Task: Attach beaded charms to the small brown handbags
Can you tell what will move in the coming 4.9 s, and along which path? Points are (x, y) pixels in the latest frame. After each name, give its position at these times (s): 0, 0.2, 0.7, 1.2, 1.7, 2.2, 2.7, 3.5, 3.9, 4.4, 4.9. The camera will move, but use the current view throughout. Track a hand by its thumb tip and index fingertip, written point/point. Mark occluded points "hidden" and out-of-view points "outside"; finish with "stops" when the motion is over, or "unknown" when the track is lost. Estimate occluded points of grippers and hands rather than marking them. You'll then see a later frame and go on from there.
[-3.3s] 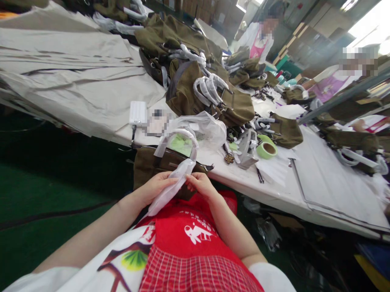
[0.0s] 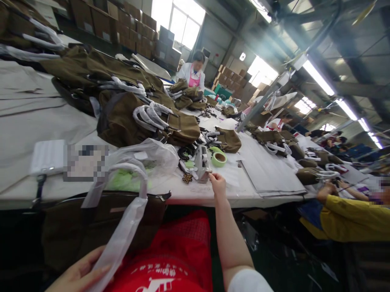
small brown handbag with white-wrapped handles: (100, 230) (101, 230) (94, 230) (93, 234) (96, 232) (89, 237) (91, 242) (98, 242) (141, 226) (176, 212) (259, 176)
right hand: (210, 173)/(210, 176) (208, 175)/(208, 179) (177, 201)/(181, 204) (125, 253)/(134, 257) (124, 253)/(143, 253) (122, 259)/(126, 255) (148, 222)/(151, 222) (137, 225)/(148, 198) unknown

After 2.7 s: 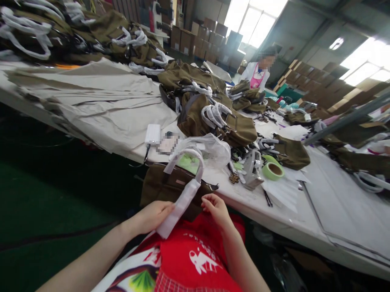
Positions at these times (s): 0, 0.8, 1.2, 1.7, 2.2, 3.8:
small brown handbag with white-wrapped handles: (174, 193) (174, 196) (200, 199) (228, 202) (338, 209) (338, 213)
small brown handbag with white-wrapped handles: (240, 128) (240, 128) (240, 128) (240, 128) (240, 128) (224, 156)
left hand: (176, 204)/(175, 211) (168, 176)/(167, 168) unknown
right hand: (202, 199)/(202, 201) (193, 198)/(202, 181) unknown

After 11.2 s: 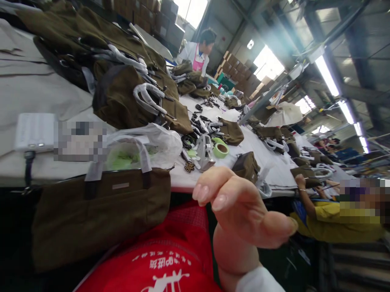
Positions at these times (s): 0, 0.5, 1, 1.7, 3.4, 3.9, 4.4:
small brown handbag with white-wrapped handles: (104, 215) (104, 215) (104, 215) (96, 221) (100, 245) (113, 240) (108, 248)
right hand: (310, 224)/(220, 215) (264, 210)/(206, 209) (179, 178)/(174, 181) (176, 181)/(175, 186) (101, 237)/(96, 253) (76, 250)/(85, 256) (88, 250)/(90, 252)

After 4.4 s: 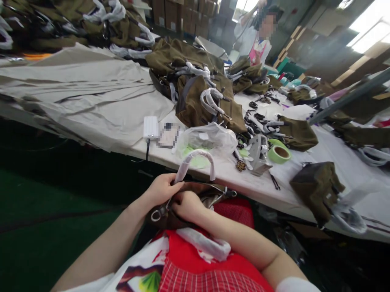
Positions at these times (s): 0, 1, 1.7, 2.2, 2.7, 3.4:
small brown handbag with white-wrapped handles: (189, 207) (173, 202) (169, 208) (170, 209) (168, 211) (171, 209)
left hand: (184, 185)/(184, 186) (166, 206)/(172, 210) (168, 203)/(172, 208) (167, 204)/(172, 208) stops
right hand: (172, 205)/(172, 207) (213, 160)/(208, 170) (193, 156)/(190, 152) (193, 152)/(192, 153) (184, 157)/(191, 151) (199, 151)/(201, 151)

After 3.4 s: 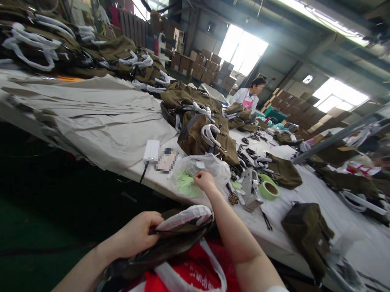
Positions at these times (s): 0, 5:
small brown handbag with white-wrapped handles: (163, 242) (198, 252)
left hand: (160, 237)/(165, 241) (204, 227)/(198, 236)

